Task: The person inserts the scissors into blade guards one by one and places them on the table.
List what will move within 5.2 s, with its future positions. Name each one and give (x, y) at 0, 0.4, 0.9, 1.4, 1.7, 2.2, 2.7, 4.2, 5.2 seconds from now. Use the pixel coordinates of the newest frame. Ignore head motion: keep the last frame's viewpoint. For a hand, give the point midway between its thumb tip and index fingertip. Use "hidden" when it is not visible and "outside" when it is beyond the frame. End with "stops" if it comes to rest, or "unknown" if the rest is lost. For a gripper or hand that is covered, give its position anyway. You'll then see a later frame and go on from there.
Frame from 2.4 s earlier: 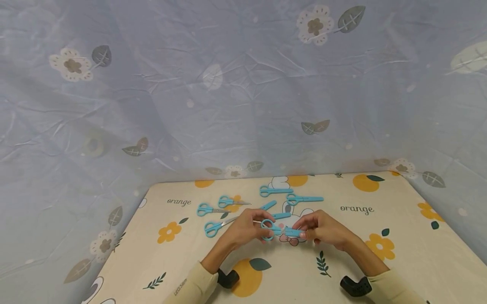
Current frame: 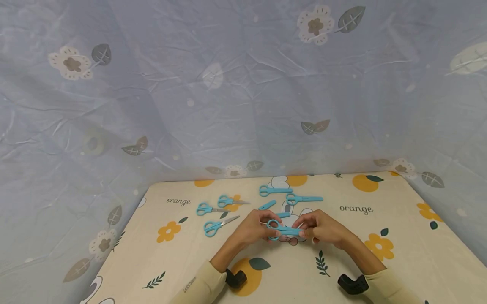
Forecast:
blue-handled scissors: (279, 230) (279, 229) (281, 226) (285, 222) (291, 218) (297, 215) (302, 212) (312, 213) (310, 214)
blue blade guard: (293, 231) (293, 232) (296, 225) (302, 220) (308, 217) (315, 214) (321, 213) (330, 212) (328, 214)
left hand: (280, 229) (280, 228) (279, 224) (282, 219) (285, 214) (290, 210) (294, 206) (302, 208) (293, 206)
right hand: (295, 230) (295, 230) (299, 224) (305, 219) (310, 216) (317, 214) (321, 213) (331, 213) (332, 215)

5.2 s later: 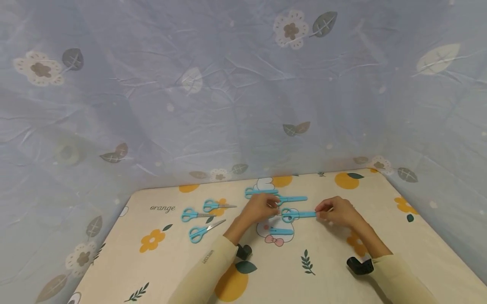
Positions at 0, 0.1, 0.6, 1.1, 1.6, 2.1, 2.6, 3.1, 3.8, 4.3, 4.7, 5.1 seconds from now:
left hand: (279, 207) (276, 208) (264, 208) (254, 209) (240, 212) (226, 214) (212, 220) (203, 229) (200, 237) (204, 235) (207, 231) (211, 224)
right hand: (315, 214) (313, 214) (302, 217) (291, 221) (284, 224) (278, 228) (277, 232) (276, 235) (277, 231) (278, 231) stops

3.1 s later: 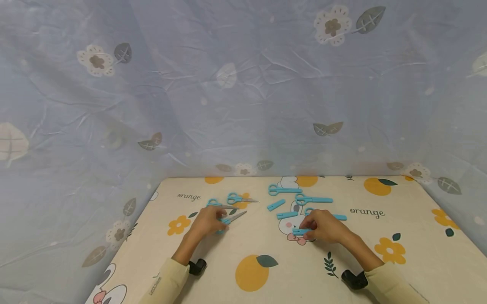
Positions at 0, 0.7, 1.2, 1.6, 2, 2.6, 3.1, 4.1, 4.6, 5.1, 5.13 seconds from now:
blue-handled scissors: (227, 220) (226, 226) (229, 225) (232, 224) (235, 221) (246, 215) (254, 212) (265, 211) (269, 212) stops
blue blade guard: (301, 231) (303, 229) (303, 228) (305, 229) (307, 230) (310, 224) (311, 220) (307, 215) stops
left hand: (227, 220) (224, 228) (228, 226) (231, 223) (236, 217) (245, 211) (253, 208) (265, 208) (269, 207) stops
right hand: (300, 234) (300, 230) (302, 230) (304, 231) (305, 232) (310, 225) (311, 219) (305, 215) stops

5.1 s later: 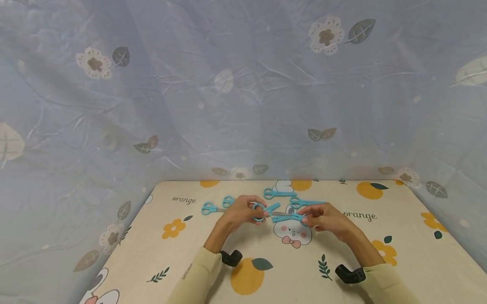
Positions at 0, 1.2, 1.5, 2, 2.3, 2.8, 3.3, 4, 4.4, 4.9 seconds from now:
blue-handled scissors: (266, 213) (271, 213) (272, 213) (274, 214) (275, 215) (275, 216) (276, 216) (277, 217) (278, 218) (280, 219)
left hand: (267, 210) (269, 211) (270, 211) (273, 212) (273, 212) (274, 214) (275, 214) (277, 215) stops

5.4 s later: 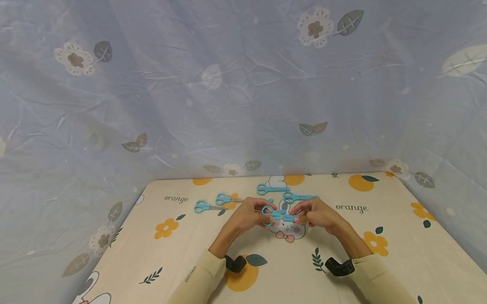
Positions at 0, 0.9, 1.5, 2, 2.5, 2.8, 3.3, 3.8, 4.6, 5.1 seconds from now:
blue-handled scissors: (275, 215) (275, 216) (276, 217) (276, 218) (276, 218) (275, 218) (275, 218) (275, 221) (273, 225) (274, 226)

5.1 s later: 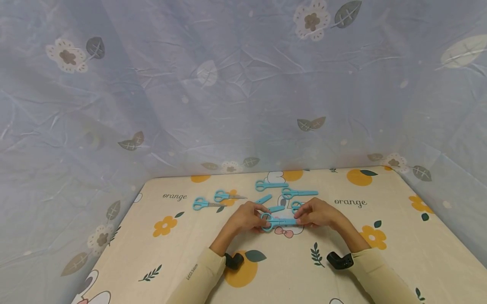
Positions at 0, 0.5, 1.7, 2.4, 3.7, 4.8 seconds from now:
left hand: (269, 220) (269, 220) (265, 219) (254, 208) (208, 193) (204, 203)
right hand: (294, 220) (296, 222) (293, 219) (289, 213) (276, 206) (273, 209)

